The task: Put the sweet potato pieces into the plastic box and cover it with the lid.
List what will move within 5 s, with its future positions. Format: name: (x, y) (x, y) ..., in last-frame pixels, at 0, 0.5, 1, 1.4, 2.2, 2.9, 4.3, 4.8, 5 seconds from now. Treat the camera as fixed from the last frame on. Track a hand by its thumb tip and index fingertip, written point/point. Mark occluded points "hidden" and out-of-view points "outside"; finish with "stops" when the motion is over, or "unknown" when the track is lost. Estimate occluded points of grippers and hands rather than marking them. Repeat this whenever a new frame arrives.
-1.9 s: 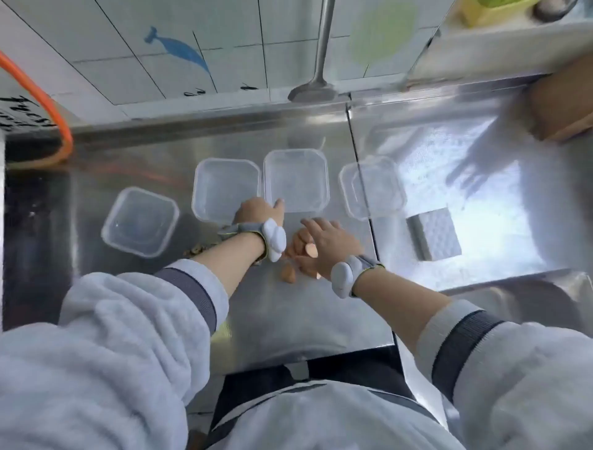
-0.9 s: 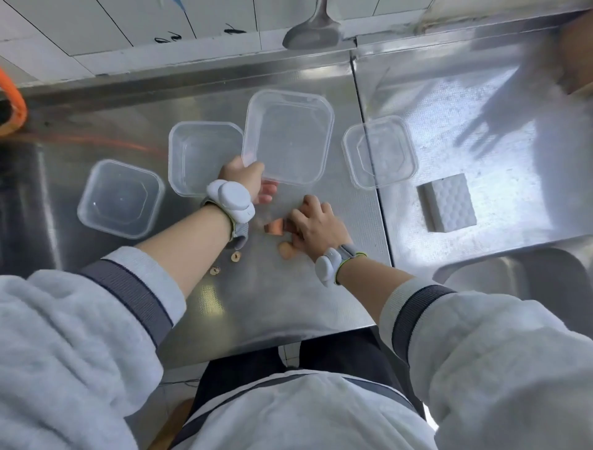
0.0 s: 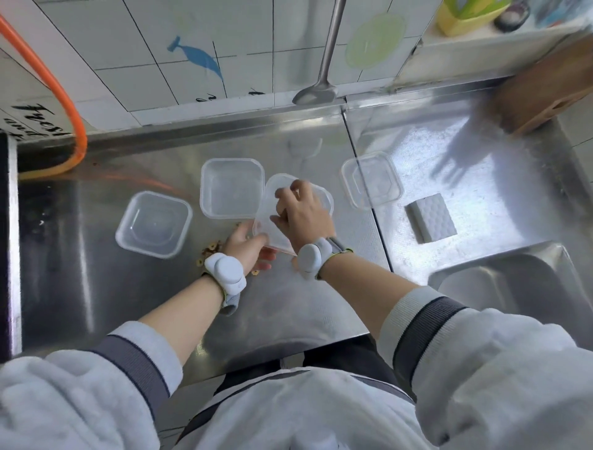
clear plastic box: (283, 213) (260, 245) (242, 266) (230, 267) (237, 273) (269, 270) (313, 238) (335, 221) (327, 222)
sweet potato pieces: (283, 208) (275, 250) (255, 275) (243, 275) (252, 281) (269, 274) (314, 243) (334, 226) (327, 227)
left hand: (263, 238)/(266, 226) (229, 272)/(238, 254) (212, 295)/(222, 279) (205, 302)/(211, 282) (216, 292)/(219, 297) (248, 292)/(246, 291) (293, 255)/(290, 257) (315, 242)/(315, 238) (308, 246)/(309, 240)
right hand: (276, 217)/(282, 198) (307, 198)/(317, 178) (282, 260)/(286, 224) (280, 278)/(270, 246) (262, 240)/(264, 226) (306, 244)/(316, 227) (359, 211)/(377, 187) (395, 192)/(402, 179) (405, 191)/(404, 181)

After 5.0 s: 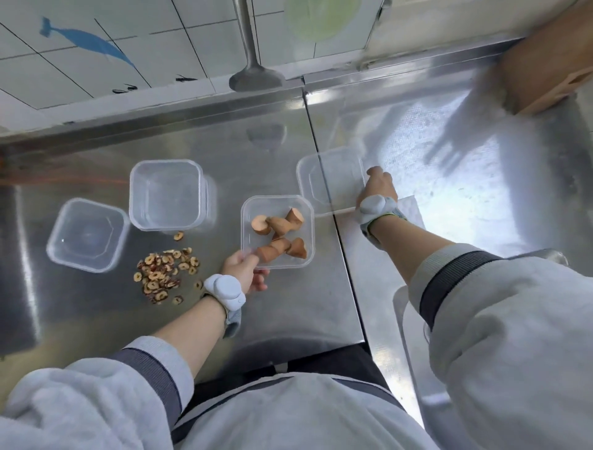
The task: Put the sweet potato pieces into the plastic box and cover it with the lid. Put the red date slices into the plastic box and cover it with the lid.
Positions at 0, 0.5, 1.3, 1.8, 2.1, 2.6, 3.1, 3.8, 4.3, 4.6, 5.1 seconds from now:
clear plastic box: (277, 231) (268, 245) (266, 257) (267, 256) (268, 252) (283, 172) (272, 164) (277, 166) stops
clear plastic box: (167, 195) (167, 195) (167, 195) (167, 195) (167, 195) (167, 195) (167, 195) (166, 202) (106, 243) (68, 300) (95, 311)
clear plastic lid: (332, 180) (284, 200) (262, 251) (265, 253) (266, 250) (282, 169) (272, 161) (280, 163) stops
sweet potato pieces: (279, 235) (269, 249) (266, 258) (269, 257) (269, 253) (282, 177) (268, 170) (273, 172) stops
red date slices: (165, 273) (165, 273) (165, 273) (165, 273) (165, 273) (165, 273) (165, 273) (165, 273) (165, 273) (165, 273) (145, 265)
left hand: (257, 257)/(259, 250) (247, 266)/(249, 279) (243, 271)/(233, 272) (236, 268)/(232, 269) (238, 265)/(233, 266) (246, 192)/(246, 182) (209, 177)/(215, 165) (130, 227)/(126, 225) (73, 277)/(71, 282) (48, 335)/(45, 336) (71, 346)/(63, 358)
right hand: (370, 191)/(372, 178) (314, 221)/(314, 214) (286, 257)/(298, 231) (298, 252)/(300, 248) (298, 248)/(301, 248) (313, 170)/(317, 169) (277, 160)/(287, 140) (200, 216)/(204, 220) (134, 254)/(149, 241) (148, 303)/(144, 257) (139, 282)/(144, 266)

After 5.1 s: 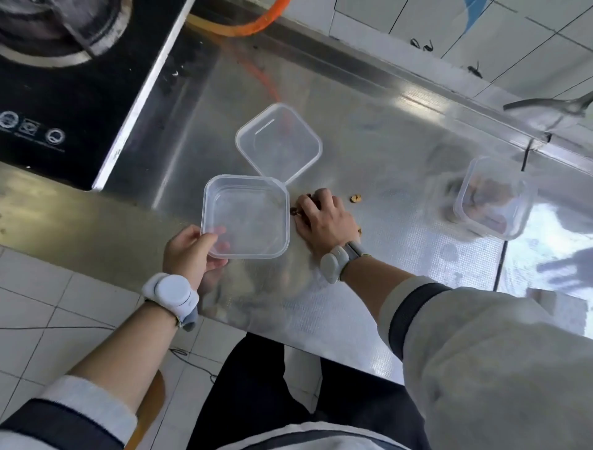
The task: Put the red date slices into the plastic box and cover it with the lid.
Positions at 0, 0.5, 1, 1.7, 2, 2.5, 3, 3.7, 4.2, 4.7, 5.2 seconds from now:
clear plastic box: (246, 216) (246, 221) (252, 221) (252, 220) (253, 221) (220, 222) (268, 215) (276, 213) (276, 212) (279, 200) (284, 212)
red date slices: (308, 204) (306, 205) (270, 194) (239, 218) (246, 221) (219, 224) (265, 216) (274, 215) (274, 213) (262, 203) (270, 217)
left hand: (214, 235)/(211, 243) (214, 241)/(215, 242) (228, 234)/(227, 239) (230, 229)/(223, 239) (231, 230)/(225, 240) (191, 245)/(196, 241) (237, 232)/(244, 230) (246, 228)/(253, 226) (244, 228)/(249, 227) (256, 208)/(252, 214) (260, 220)/(256, 225)
right hand: (298, 217)/(306, 205) (302, 212)/(313, 207) (257, 193)/(269, 190) (238, 219)/(244, 205) (244, 210)/(247, 199) (288, 226)/(284, 209) (323, 239)/(338, 197) (320, 218)/(329, 212) (328, 200)/(333, 197) (270, 198)/(267, 181) (267, 204)/(277, 190)

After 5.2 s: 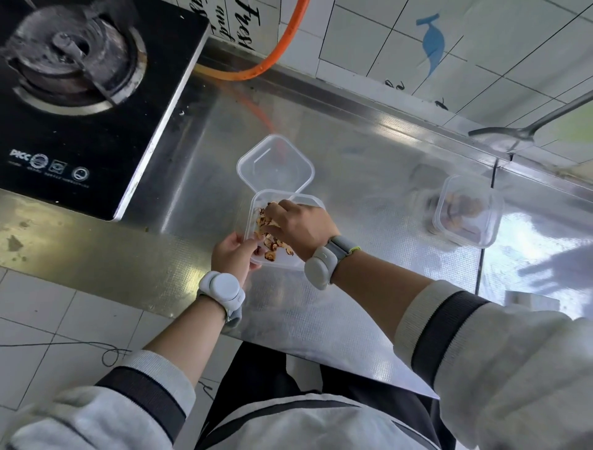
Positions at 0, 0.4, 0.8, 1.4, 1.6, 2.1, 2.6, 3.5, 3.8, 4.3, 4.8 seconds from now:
clear plastic box: (282, 231) (267, 236) (260, 237) (280, 236) (272, 236) (272, 235) (275, 234) (274, 234) (275, 234) (267, 237) (267, 241)
red date slices: (270, 236) (264, 238) (259, 240) (279, 238) (272, 238) (272, 237) (274, 235) (272, 236) (273, 235) (259, 243) (253, 248)
left hand: (260, 239)/(258, 244) (239, 245)/(234, 258) (231, 250)/(229, 260) (253, 244)/(249, 254) (245, 245)/(240, 255) (244, 244)/(242, 253) (248, 243)/(240, 255) (245, 243)/(243, 252) (246, 245)/(240, 254) (242, 246)/(238, 253) (238, 250)/(238, 254)
right hand: (267, 224)/(275, 212) (316, 218)/(315, 198) (309, 251)/(307, 228) (326, 254)/(337, 226) (315, 247)/(325, 225) (317, 229)/(323, 225) (317, 225)/(324, 224) (318, 224)/(327, 231) (329, 210)/(339, 220) (258, 220)/(267, 225) (238, 226)/(256, 227)

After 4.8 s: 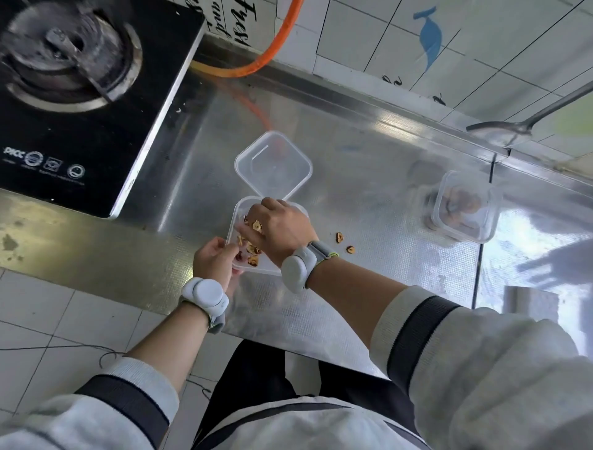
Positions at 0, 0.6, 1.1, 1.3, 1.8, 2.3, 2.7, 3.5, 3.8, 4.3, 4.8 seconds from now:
clear plastic box: (265, 237) (251, 233) (271, 232) (283, 231) (296, 232) (291, 239) (291, 242) (299, 238) (278, 239) (265, 255) (268, 256)
red date slices: (251, 243) (250, 236) (269, 234) (281, 233) (293, 233) (286, 239) (287, 243) (293, 237) (275, 238) (261, 251) (267, 253)
left hand: (236, 246)/(236, 250) (221, 246)/(219, 256) (240, 244)/(234, 254) (252, 242)/(246, 252) (263, 241)/(257, 250) (257, 246)/(252, 254) (257, 249)/(251, 257) (267, 243)/(263, 247) (248, 247)/(248, 239) (240, 260)/(231, 252) (216, 247)/(218, 237)
right hand: (236, 221)/(254, 221) (302, 235)/(300, 233) (337, 232)/(338, 234) (344, 235)/(344, 238) (348, 257)/(347, 253) (350, 259)/(347, 256) (352, 264)/(346, 262) (319, 227)/(313, 221) (291, 209)/(289, 199) (301, 167)/(306, 160) (291, 178)/(299, 174)

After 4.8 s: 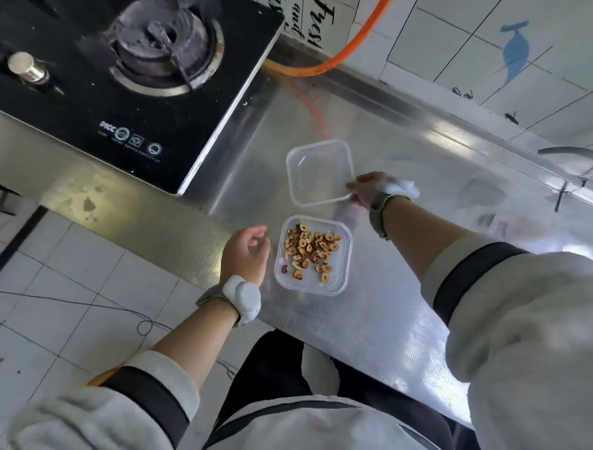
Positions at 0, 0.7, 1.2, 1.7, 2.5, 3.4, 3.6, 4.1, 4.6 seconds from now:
clear plastic box: (313, 255) (313, 255) (313, 255) (313, 255) (316, 254) (319, 256) (320, 257) (328, 254) (424, 193)
clear plastic lid: (321, 173) (316, 225) (311, 245) (312, 248) (315, 252) (319, 254) (319, 254) (326, 251) (416, 191)
red date slices: (310, 250) (310, 250) (310, 250) (310, 250) (313, 250) (318, 253) (318, 253) (324, 251) (413, 195)
left hand: (264, 238)/(266, 229) (276, 209)/(281, 218) (276, 249)/(275, 243) (280, 259)/(273, 252) (281, 264)/(279, 260) (285, 262)/(281, 259) (284, 264)/(280, 262) (296, 245)/(300, 232) (380, 190)/(389, 174)
right hand: (342, 182)/(350, 179) (368, 239)/(358, 224) (350, 242)/(351, 221) (349, 251)/(353, 237) (350, 252)/(349, 224) (356, 243)/(354, 232) (356, 242)/(355, 235) (354, 254)/(356, 262) (449, 209)/(439, 212)

